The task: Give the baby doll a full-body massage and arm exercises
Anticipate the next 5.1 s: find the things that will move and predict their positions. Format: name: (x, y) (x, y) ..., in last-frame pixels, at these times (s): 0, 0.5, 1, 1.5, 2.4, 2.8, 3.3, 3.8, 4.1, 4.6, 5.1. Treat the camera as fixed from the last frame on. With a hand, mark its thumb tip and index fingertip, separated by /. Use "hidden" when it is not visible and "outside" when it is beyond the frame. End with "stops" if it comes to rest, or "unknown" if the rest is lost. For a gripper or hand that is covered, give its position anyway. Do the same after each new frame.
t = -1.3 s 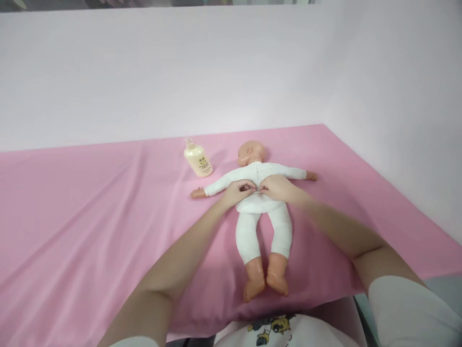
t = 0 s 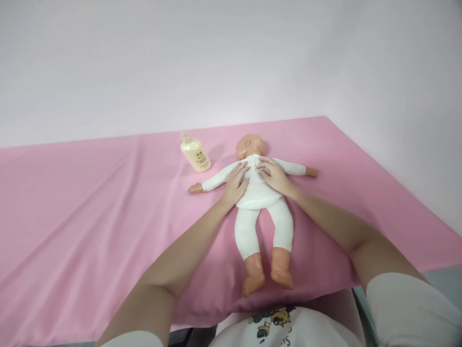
left hand: (249, 178)/(251, 169) (248, 178)/(248, 164) (248, 178)/(248, 165) (246, 177)/(248, 166) (242, 175)/(245, 174) (241, 175)/(244, 176) (250, 187)/(247, 189) (260, 198)/(253, 190) (260, 195)/(254, 190) (256, 188)/(252, 190) (254, 183)/(253, 182)

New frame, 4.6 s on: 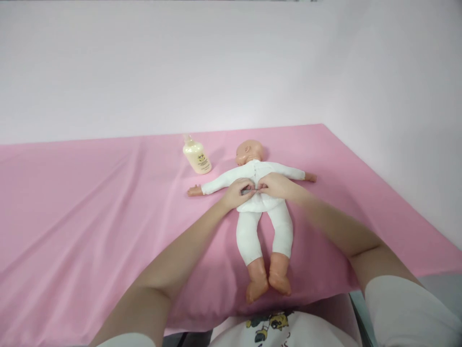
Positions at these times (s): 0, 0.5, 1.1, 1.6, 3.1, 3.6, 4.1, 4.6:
left hand: (256, 191)/(252, 192) (254, 186)/(252, 185) (249, 183)/(250, 184) (249, 182)/(251, 176) (247, 182)/(249, 172) (247, 181)/(247, 168) stops
right hand: (258, 191)/(260, 195) (262, 186)/(258, 187) (259, 180)/(257, 183) (260, 177)/(255, 177) (262, 174)/(258, 168) (262, 173)/(259, 168) (264, 172)/(260, 169) (265, 171)/(260, 169)

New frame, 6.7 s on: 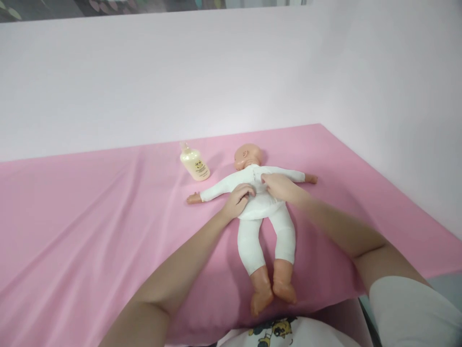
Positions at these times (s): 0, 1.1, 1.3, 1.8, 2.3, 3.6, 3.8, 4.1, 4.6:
left hand: (247, 197)/(253, 198) (243, 187)/(245, 180) (242, 187)/(245, 181) (241, 187)/(243, 182) (240, 188)/(243, 181) (253, 193)/(253, 186) (252, 192)/(253, 186) (250, 190)/(252, 186) (245, 186)/(247, 175)
right hand: (268, 185)/(260, 181) (264, 176)/(259, 172) (264, 175)/(259, 173) (264, 180)/(262, 177) (252, 216)/(256, 206) (258, 184)/(255, 180) (259, 181)/(255, 181) (260, 180)/(255, 180) (262, 176)/(264, 169)

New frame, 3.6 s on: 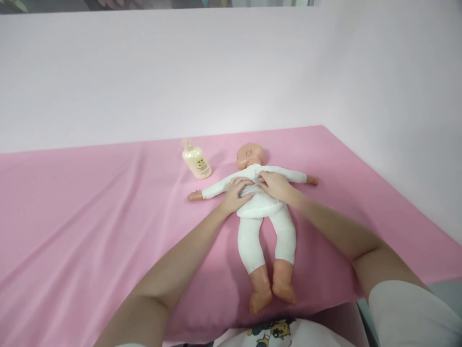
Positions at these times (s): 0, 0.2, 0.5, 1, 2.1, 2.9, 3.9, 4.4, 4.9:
left hand: (254, 193)/(254, 186) (253, 191)/(254, 186) (251, 189)/(253, 185) (246, 185)/(248, 174) (244, 183)/(246, 174) (236, 184)/(244, 177) (240, 184)/(232, 195) (237, 184)/(238, 192) (240, 185)/(237, 187)
right hand: (259, 183)/(257, 179) (261, 180)/(256, 180) (262, 179)/(256, 180) (264, 175)/(266, 169) (267, 172)/(266, 171) (277, 175)/(267, 167) unknown

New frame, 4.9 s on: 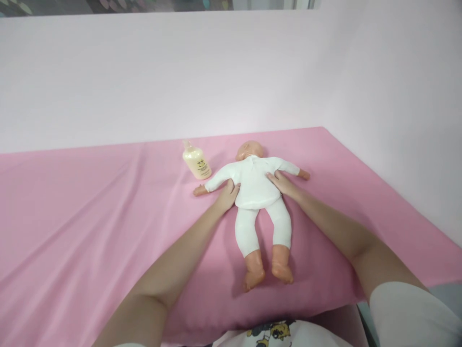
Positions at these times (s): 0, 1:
left hand: (239, 183)/(237, 186) (238, 177)/(245, 178)

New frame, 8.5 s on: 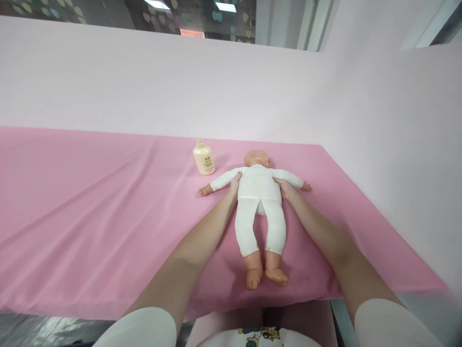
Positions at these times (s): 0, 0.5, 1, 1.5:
right hand: (268, 175)/(267, 179) (273, 177)/(271, 180) (277, 180)/(280, 183) (250, 195)/(248, 182)

